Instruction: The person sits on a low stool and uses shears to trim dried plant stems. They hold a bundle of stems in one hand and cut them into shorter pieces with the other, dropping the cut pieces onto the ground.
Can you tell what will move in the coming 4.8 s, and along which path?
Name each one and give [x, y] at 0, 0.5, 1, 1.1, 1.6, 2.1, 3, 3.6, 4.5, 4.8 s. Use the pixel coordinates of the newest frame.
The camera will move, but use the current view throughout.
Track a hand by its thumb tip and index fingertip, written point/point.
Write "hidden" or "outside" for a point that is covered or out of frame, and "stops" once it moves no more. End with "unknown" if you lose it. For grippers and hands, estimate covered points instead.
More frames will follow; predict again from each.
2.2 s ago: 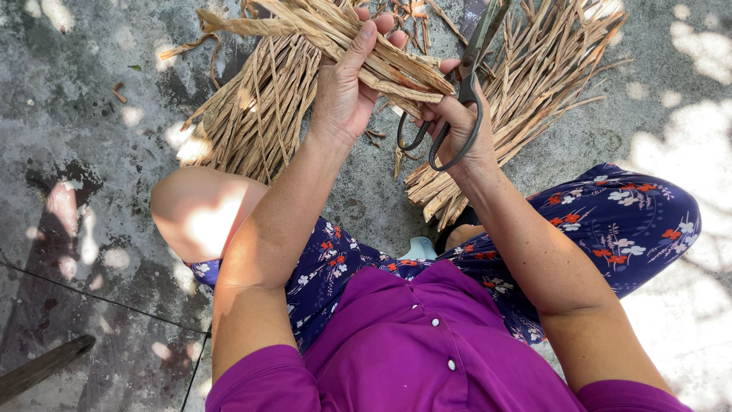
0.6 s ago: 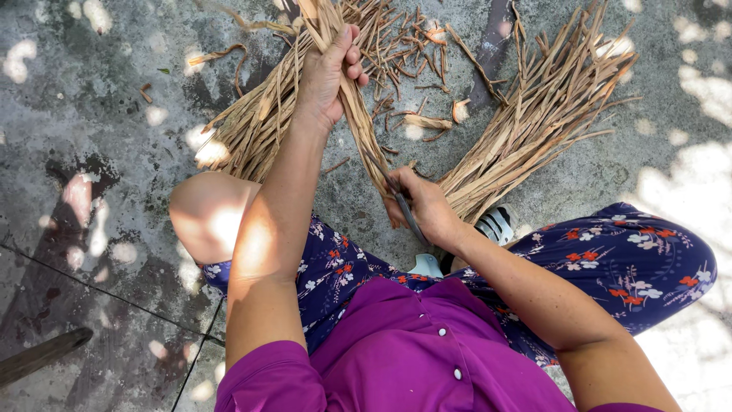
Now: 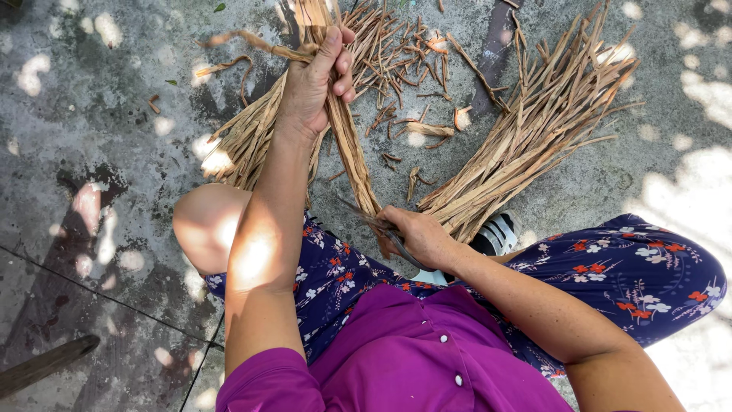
black metal shears: [385, 230] [386, 239] [479, 145] [489, 136] [499, 132] [502, 128] [488, 142] [475, 143] [480, 144] [471, 142]
bundle of dried stems: [341, 114] [355, 114] [347, 106] [358, 107] [368, 117] [366, 118] [383, 117] [385, 112] [382, 114] [388, 136]
left hand: [333, 34]/[353, 43] [369, 72]/[384, 79] [377, 87]/[390, 99] [387, 102]/[397, 114] [400, 129]/[407, 140] [396, 128]/[400, 135] [399, 116]/[402, 132] [396, 108]/[380, 140] [393, 107]/[377, 143] [414, 131]/[406, 133]
right hand: [384, 241]/[383, 225] [389, 248]/[385, 232] [452, 173]/[457, 145] [463, 158]/[468, 133] [473, 145]/[479, 121] [470, 151]/[479, 123] [462, 162]/[471, 130] [450, 168]/[471, 131] [451, 166]/[466, 133] [445, 165]/[466, 125]

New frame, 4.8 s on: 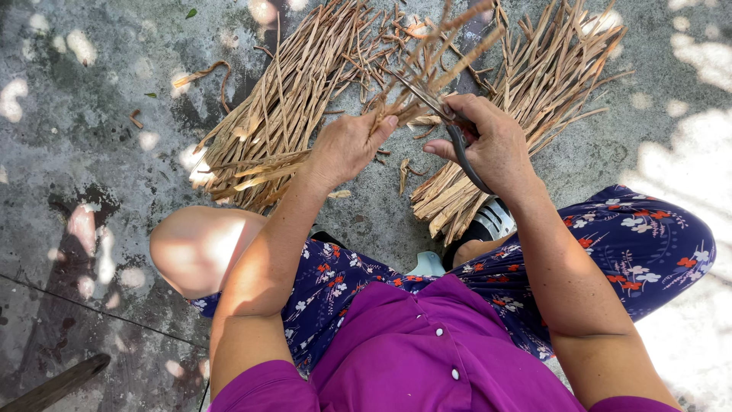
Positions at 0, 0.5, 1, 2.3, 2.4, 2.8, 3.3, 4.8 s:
black metal shears: [450, 126] [449, 127] [466, 118] [503, 86] [512, 84] [497, 97] [473, 92] [625, 132]
bundle of dried stems: [366, 126] [367, 125] [370, 124] [361, 114] [360, 113] [372, 127] [355, 109] [548, 148]
left hand: [391, 119]/[386, 121] [391, 119]/[390, 110] [390, 127]/[396, 100] [370, 107]/[356, 141] [368, 107]/[355, 141] [381, 132]/[362, 155] [358, 90]/[381, 104] [559, 173]/[566, 155]
right hand: [424, 152]/[444, 108] [426, 154]/[441, 121] [439, 135]/[448, 111] [467, 94]/[476, 86] [474, 93]/[484, 80] [467, 118]/[477, 90] [439, 127]/[452, 82] [657, 92]/[643, 103]

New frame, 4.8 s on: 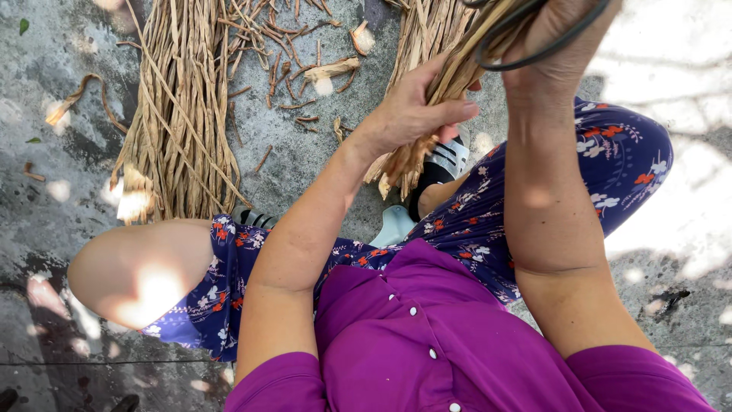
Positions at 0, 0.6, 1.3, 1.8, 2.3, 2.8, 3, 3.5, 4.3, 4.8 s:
black metal shears: [538, 29] outside outside outside outside outside outside outside stops
bundle of dried stems: [455, 78] [425, 77] hidden hidden hidden hidden hidden hidden hidden hidden
bundle of dried stems: hidden hidden hidden hidden [209, 127] [226, 107] [258, 99] [258, 76] [275, 91] [240, 56]
left hand: [472, 108]/[479, 76] [424, 128]/[407, 111] [432, 149]/[404, 114] [230, 137]/[178, 139] [233, 159]/[215, 156] [257, 139]/[240, 147] [293, 151]/[271, 148] [280, 102]/[268, 99] [304, 150]/[284, 148] [273, 72]/[262, 68]

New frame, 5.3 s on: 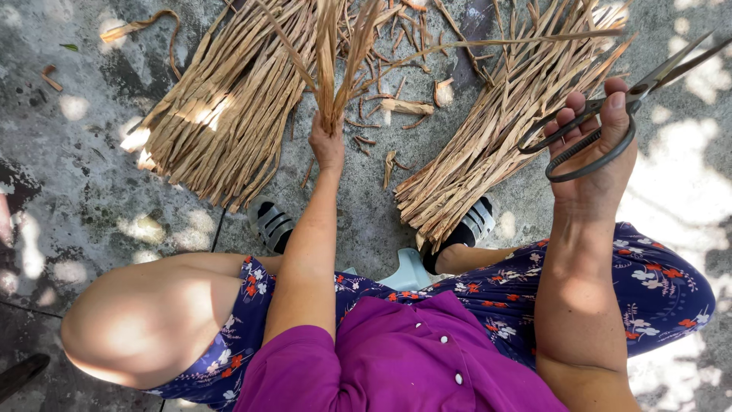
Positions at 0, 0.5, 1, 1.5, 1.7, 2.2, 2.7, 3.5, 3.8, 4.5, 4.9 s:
black metal shears: [612, 114] [586, 115] [490, 158] [425, 174] [404, 209] [379, 229] [543, 179] [518, 225] [498, 217] [485, 213] [519, 214]
bundle of dried stems: [335, 63] [300, 46] [376, 79] [328, 64] [299, 87] [220, 117] [208, 139] [327, 165] [340, 167] [331, 160] [341, 162]
left hand: [342, 118]/[334, 116] [345, 57]/[357, 64] [433, 112]/[457, 115] [387, 91]/[410, 98] outside outside [220, 74]/[278, 59] [387, 170]/[403, 139] [406, 180]/[416, 145] [376, 155]/[393, 146] [382, 165]/[401, 155]
right hand: [619, 100]/[611, 89] [586, 99]/[579, 85] [451, 157]/[493, 109] [399, 190]/[415, 158] [376, 224]/[382, 196] [353, 252]/[361, 218] [502, 202]/[537, 157] [472, 245]/[489, 195] [456, 239]/[474, 188] [444, 240]/[462, 190] [471, 240]/[492, 176]

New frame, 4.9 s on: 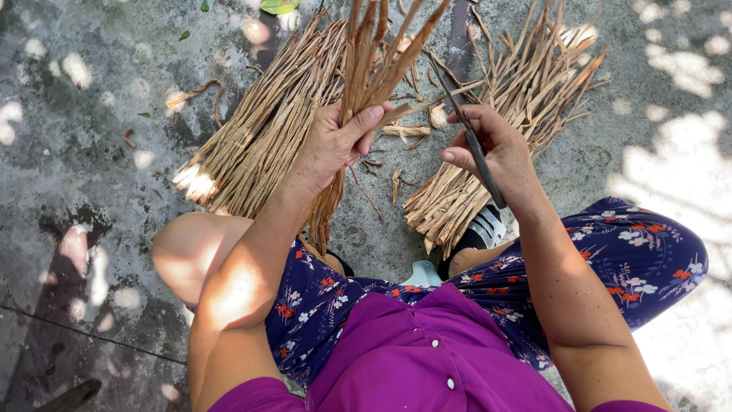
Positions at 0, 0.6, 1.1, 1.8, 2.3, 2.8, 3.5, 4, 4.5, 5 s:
black metal shears: [472, 140] [479, 128] [459, 143] [456, 151] [451, 152] [448, 155] [444, 154] [477, 130] [475, 133] [510, 113]
bundle of dried stems: [352, 117] [359, 123] [361, 130] [354, 130] [363, 137] [364, 141] [358, 133] [355, 150] [351, 154] [316, 116]
left hand: [376, 113]/[390, 113] [380, 113]/[401, 123] [376, 108]/[384, 146] [374, 106]/[388, 86] [380, 120]/[395, 109] [380, 125]/[401, 111] [366, 116]/[373, 145] [378, 140]/[386, 140] [385, 150]/[399, 133] [332, 99]/[351, 85]
right hand: [442, 158]/[452, 123] [447, 145]/[458, 120] [433, 162]/[446, 127] [431, 172]/[438, 141] [426, 174]/[437, 144] [428, 176]/[436, 144] [422, 173]/[433, 149] [449, 149]/[457, 122] [448, 155]/[459, 120] [480, 117]/[487, 101]

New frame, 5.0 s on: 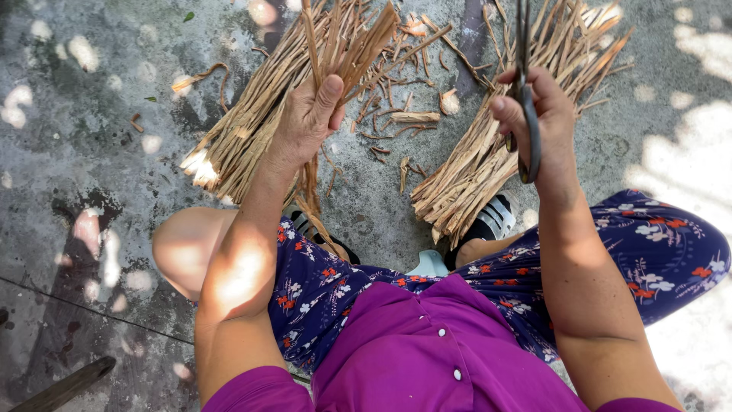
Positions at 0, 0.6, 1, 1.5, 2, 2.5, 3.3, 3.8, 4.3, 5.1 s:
black metal shears: [524, 97] [475, 111] [422, 137] [528, 113] [683, 150] [656, 122] [599, 116] [571, 113] [587, 111] [558, 81]
bundle of dried stems: [320, 101] [335, 109] [361, 112] [497, 132] [523, 134] [474, 167] hidden hidden hidden hidden
bundle of dried stems: hidden hidden hidden hidden hidden hidden hidden [313, 135] [312, 99] [343, 70]
left hand: [336, 83]/[357, 68] [365, 100]/[370, 99] [361, 46]/[382, 72] [499, 161]/[486, 65] [514, 160]/[508, 142] [474, 208]/[454, 184] [322, 184]/[297, 163] [315, 164]/[303, 158] [325, 90]/[324, 89] [346, 51]/[346, 38]
right hand: [491, 101]/[499, 84] [447, 132]/[457, 104] [384, 182]/[398, 99] [509, 92]/[514, 76] outside/[715, 140] [708, 108]/[682, 92] unknown

